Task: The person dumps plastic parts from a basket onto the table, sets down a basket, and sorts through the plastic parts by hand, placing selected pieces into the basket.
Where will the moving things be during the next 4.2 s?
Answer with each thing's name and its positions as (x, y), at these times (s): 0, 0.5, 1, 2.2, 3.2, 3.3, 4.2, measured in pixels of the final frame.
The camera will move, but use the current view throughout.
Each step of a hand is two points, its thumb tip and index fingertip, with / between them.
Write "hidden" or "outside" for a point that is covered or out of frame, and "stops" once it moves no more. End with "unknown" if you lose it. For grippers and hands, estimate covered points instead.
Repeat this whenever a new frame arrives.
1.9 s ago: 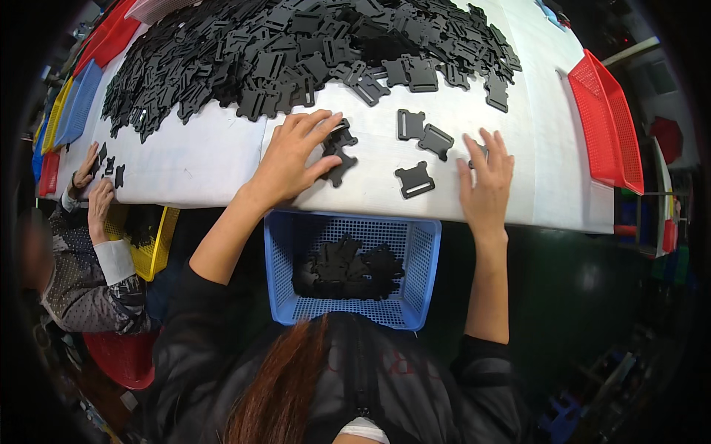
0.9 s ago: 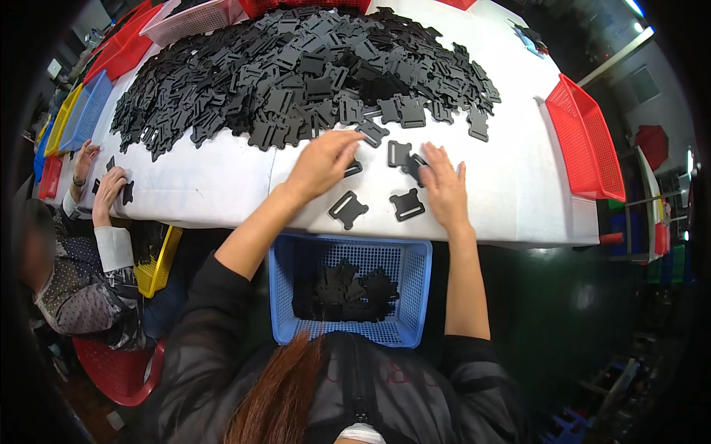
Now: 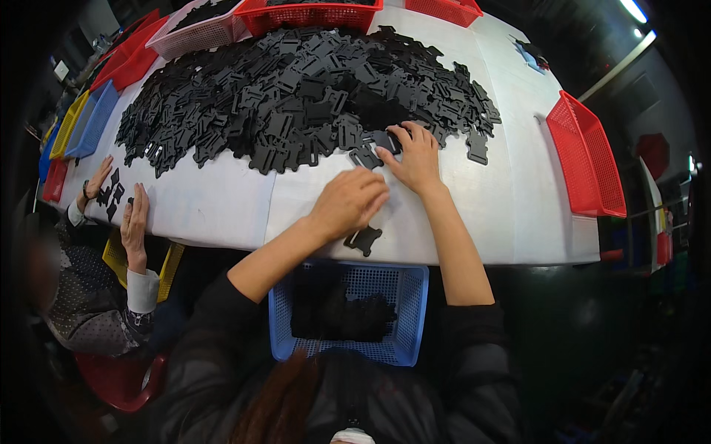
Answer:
black plastic buckle: (373, 215) (356, 207) hidden hidden (337, 204) (332, 202) hidden
black plastic buckle: hidden (394, 190) (375, 220) (375, 220) (375, 220) (375, 220) hidden
black plastic buckle: hidden (402, 152) (402, 152) (408, 147) (366, 169) (370, 178) hidden
left hand: (380, 200)/(383, 187) (361, 194)/(371, 172) (370, 186)/(376, 162) (406, 164)/(401, 148) (331, 203)/(334, 187) (314, 187)/(320, 172) (361, 267)/(369, 237)
right hand: (387, 149)/(397, 128) (408, 220)/(410, 195) (430, 196)/(438, 172) (474, 168)/(475, 161) (373, 175)/(374, 165) (387, 168)/(388, 154) (371, 273)/(374, 245)

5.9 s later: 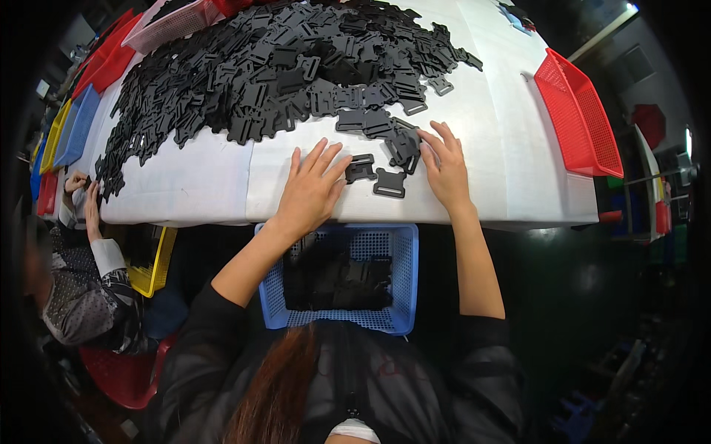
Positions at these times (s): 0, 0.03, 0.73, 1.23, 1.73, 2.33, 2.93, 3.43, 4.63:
black plastic buckle: (390, 183) (390, 183) (390, 183) (390, 183) (390, 183) (390, 183) (390, 183) (365, 202) hidden
black plastic buckle: (359, 169) (358, 168) (333, 183) (333, 183) (338, 186) (331, 189) (327, 192) hidden hidden
black plastic buckle: hidden hidden hidden (352, 163) (352, 163) (352, 163) (352, 163) (348, 178) hidden
left hand: (342, 183)/(350, 158) (342, 182)/(349, 157) (352, 142)/(356, 119) (345, 147)/(355, 126) (333, 205)/(336, 184) (307, 166)/(311, 150) (318, 204)/(329, 186) (357, 176)/(362, 143) (348, 187)/(356, 170)
right hand: (417, 147)/(414, 133) (419, 149)/(417, 135) (397, 160)/(394, 143) (391, 142)/(388, 124) (388, 151)/(389, 132) (430, 153)/(437, 133) (444, 148)/(448, 131) (365, 171)/(379, 137) (394, 138)/(392, 123)

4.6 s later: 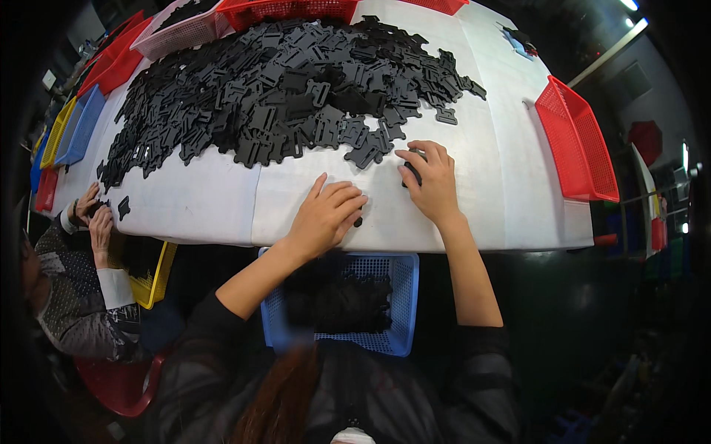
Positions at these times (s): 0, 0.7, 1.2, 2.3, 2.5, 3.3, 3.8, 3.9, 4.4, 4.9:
black plastic buckle: (355, 218) (353, 208) (353, 208) (345, 208) (339, 202) hidden hidden hidden hidden hidden
black plastic buckle: hidden (384, 177) (393, 183) (375, 219) (370, 220) (396, 231) (396, 231) (396, 231) (396, 231) (388, 233)
left hand: (355, 217)/(364, 201) (342, 192)/(345, 168) (348, 181)/(351, 165) (329, 198)/(336, 189) (312, 169)/(316, 154) (412, 195)/(420, 174) (354, 159)/(360, 146) (361, 159)/(368, 146) (308, 232)/(313, 193) (370, 198)/(368, 162)
right hand: (402, 170)/(401, 156) (388, 189)/(389, 176) (382, 157)/(382, 145) (381, 212)/(383, 190) (372, 202)/(378, 179) (416, 228)/(418, 211) (396, 193)/(392, 178) (395, 185)/(393, 173) (423, 205)/(428, 183) (380, 187)/(388, 160)

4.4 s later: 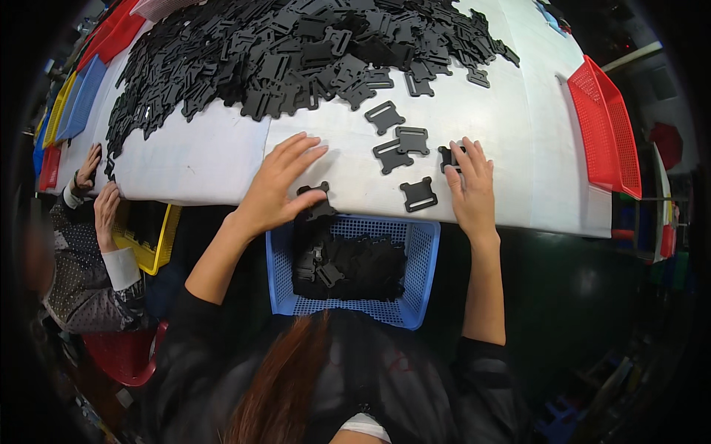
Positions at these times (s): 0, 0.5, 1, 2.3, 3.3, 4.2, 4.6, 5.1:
black plastic buckle: (412, 140) (401, 131) hidden hidden hidden hidden hidden hidden
black plastic buckle: hidden hidden hidden (321, 132) (329, 156) hidden hidden hidden
black plastic buckle: hidden hidden hidden hidden hidden hidden (416, 136) (354, 159)
left hand: (319, 192)/(326, 149) (389, 156)/(388, 117) (397, 144)/(417, 128) (347, 169)/(354, 137) (315, 134)/(319, 123) (392, 168)/(402, 156) (404, 153)/(410, 126) (338, 193)/(354, 155)
right hand: (446, 169)/(453, 145) (400, 145)/(410, 116) (489, 82)/(495, 69) (406, 158)/(409, 139) (411, 140)/(406, 123) (444, 173)/(451, 151) (435, 173)/(446, 155) (434, 150)/(430, 133)

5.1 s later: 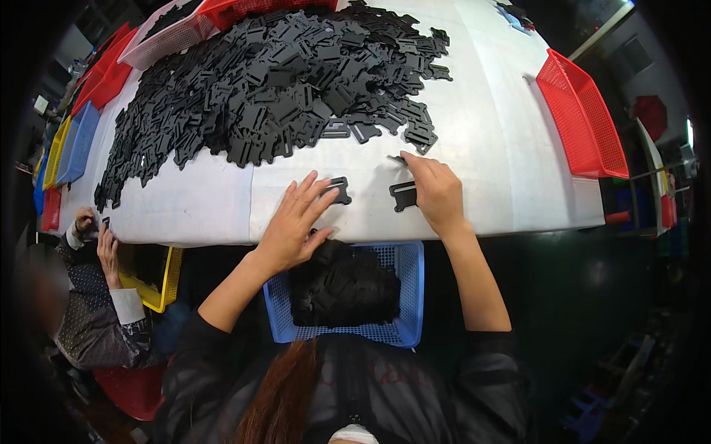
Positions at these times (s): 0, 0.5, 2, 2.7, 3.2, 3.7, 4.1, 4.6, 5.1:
black plastic buckle: (404, 195) (404, 195) (404, 195) (363, 231) hidden hidden hidden hidden hidden
black plastic buckle: (420, 137) (446, 132) (436, 130) hidden hidden hidden hidden hidden hidden
black plastic buckle: hidden hidden hidden hidden hidden (351, 197) (350, 214) stops
black plastic buckle: hidden hidden hidden hidden hidden (404, 172) (390, 183) (399, 192) (399, 192)
left hand: (325, 224)/(334, 188) (415, 155)/(423, 134) (345, 154)/(355, 139) (333, 246)/(344, 226) (351, 114)/(351, 89) (341, 205)/(356, 186) (354, 175)/(353, 151) (358, 162)/(364, 147) (340, 196)/(349, 177)
right hand: (410, 173)/(404, 158) (453, 138)/(452, 128) (447, 132)/(450, 113) (379, 241)/(382, 214) (363, 100)/(371, 83) (423, 167)/(424, 148) (393, 196)/(393, 181) (417, 163)/(414, 145) (431, 189)/(433, 170)

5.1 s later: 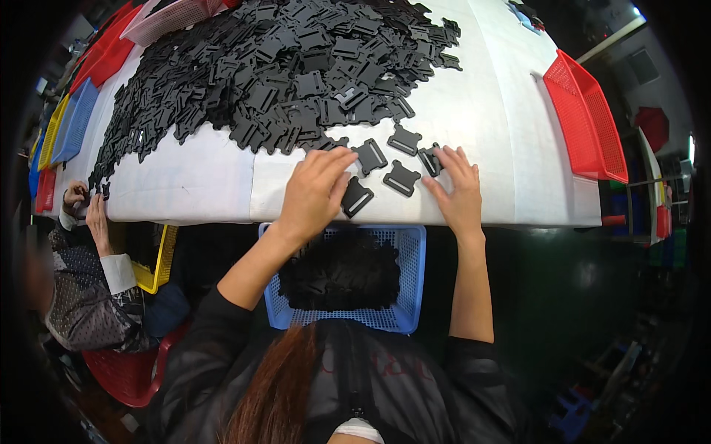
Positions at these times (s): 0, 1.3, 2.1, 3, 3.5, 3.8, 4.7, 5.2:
black plastic buckle: hidden hidden (419, 176) (423, 180) (407, 206) hidden hidden hidden
black plastic buckle: hidden hidden hidden hidden hidden hidden (372, 166) (350, 188)
left hand: (345, 178)/(355, 159) (357, 137)/(368, 112) (379, 151)/(381, 127) (376, 152)/(382, 134) (389, 198)/(393, 165) (345, 219)/(355, 197) (305, 163)/(303, 146) (302, 189)/(306, 165)
right hand: (434, 178)/(437, 158) (386, 139)/(381, 117) (436, 159)/(436, 153) (449, 135)/(456, 116) (413, 183)/(420, 156) (389, 225)/(388, 211) (364, 162)/(371, 150) (343, 167)/(337, 145)

